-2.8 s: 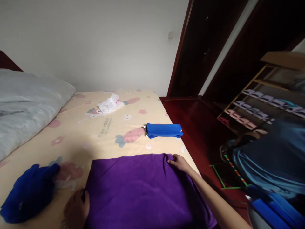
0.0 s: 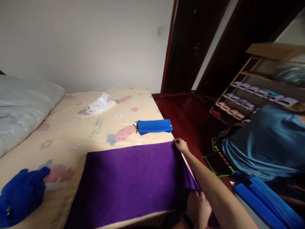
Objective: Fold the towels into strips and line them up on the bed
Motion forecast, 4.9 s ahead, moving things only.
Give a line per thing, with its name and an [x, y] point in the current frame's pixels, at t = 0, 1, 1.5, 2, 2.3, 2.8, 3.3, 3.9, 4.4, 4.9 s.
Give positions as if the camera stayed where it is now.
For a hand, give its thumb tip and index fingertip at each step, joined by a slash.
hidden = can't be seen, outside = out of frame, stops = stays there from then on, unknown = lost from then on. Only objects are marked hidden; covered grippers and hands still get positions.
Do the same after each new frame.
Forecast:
purple towel: [133, 182] [115, 190] [108, 190] [105, 191] [91, 190] [66, 201] outside [112, 146] [122, 215] [134, 174]
left hand: [210, 203]/[217, 201] [84, 228]/[85, 218] unknown
right hand: [176, 142]/[174, 141] [106, 151]/[105, 153] [89, 156]/[89, 158] [87, 156]/[85, 158] [85, 143]/[86, 143] [150, 149]/[146, 143] [183, 185]/[182, 173] [169, 152]/[168, 149] [174, 157]/[172, 153] [161, 165]/[162, 170]

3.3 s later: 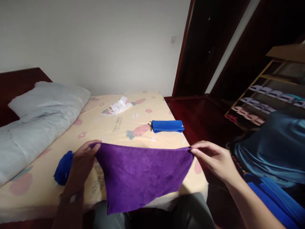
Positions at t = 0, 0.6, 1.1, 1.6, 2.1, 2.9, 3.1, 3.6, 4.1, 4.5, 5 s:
purple towel: [141, 173] [144, 131] [149, 175] [150, 161] [150, 163] [152, 168] stops
left hand: [101, 145]/[101, 143] [106, 136]/[106, 134] [117, 140]/[118, 139] [131, 159]/[128, 165] [125, 182]/[124, 193] [133, 169]/[131, 172] [131, 171]/[130, 173] [131, 158]/[129, 160] [130, 151]/[129, 152] [127, 181]/[129, 179] [129, 190]/[132, 184]
right hand: [192, 152]/[191, 147] [183, 137]/[181, 136] [186, 144]/[184, 141] [173, 157]/[174, 161] [182, 176]/[183, 180] [166, 140]/[168, 143] [167, 140]/[168, 141] [170, 151]/[171, 149] [177, 173]/[178, 174] [180, 177]/[181, 180] [182, 181]/[180, 175]

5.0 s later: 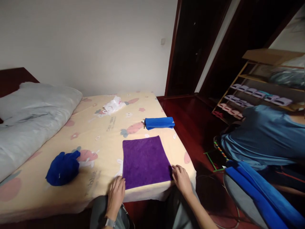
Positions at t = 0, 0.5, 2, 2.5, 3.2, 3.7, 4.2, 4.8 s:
left hand: [124, 183]/[126, 178] [130, 190]/[135, 179] [123, 182]/[124, 180] [122, 173]/[123, 173] [122, 173]/[122, 173] [124, 174]/[122, 176] [124, 174]/[122, 176] [142, 184]/[144, 173]
right hand: [172, 171]/[171, 166] [168, 184]/[163, 171] [171, 173]/[168, 171] [170, 164]/[169, 167] [169, 165]/[170, 168] [167, 167]/[169, 169] [167, 167]/[170, 167] [146, 183]/[144, 172]

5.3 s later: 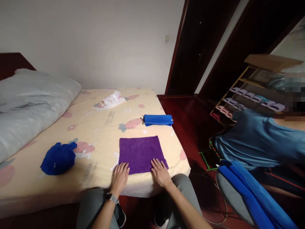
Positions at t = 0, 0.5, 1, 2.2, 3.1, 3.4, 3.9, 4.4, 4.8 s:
left hand: [129, 170]/[129, 163] [132, 166]/[131, 164] [129, 166]/[133, 160] [120, 171]/[117, 176] [120, 171]/[118, 176] [117, 171]/[116, 173] [131, 171]/[131, 162] [134, 177]/[134, 164] [125, 178]/[125, 166]
right hand: [152, 169]/[151, 161] [158, 162]/[160, 162] [162, 160]/[161, 158] [165, 164]/[165, 161] [164, 167]/[163, 165] [166, 167]/[164, 165] [153, 169]/[152, 160] [148, 175]/[148, 163] [158, 175]/[158, 163]

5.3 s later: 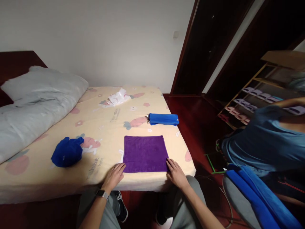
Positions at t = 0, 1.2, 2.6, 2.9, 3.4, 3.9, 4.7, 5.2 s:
left hand: [121, 173]/[127, 165] [119, 166]/[123, 161] [122, 161]/[122, 155] [122, 164]/[123, 156] [138, 168]/[140, 158] [142, 169]/[144, 159] [124, 168]/[130, 158] [124, 160]/[126, 157]
right hand: [171, 172]/[166, 161] [172, 163]/[168, 161] [169, 160]/[167, 157] [169, 161]/[168, 154] [169, 161]/[166, 155] [143, 170]/[143, 158] [167, 167]/[162, 156] [168, 160]/[164, 157]

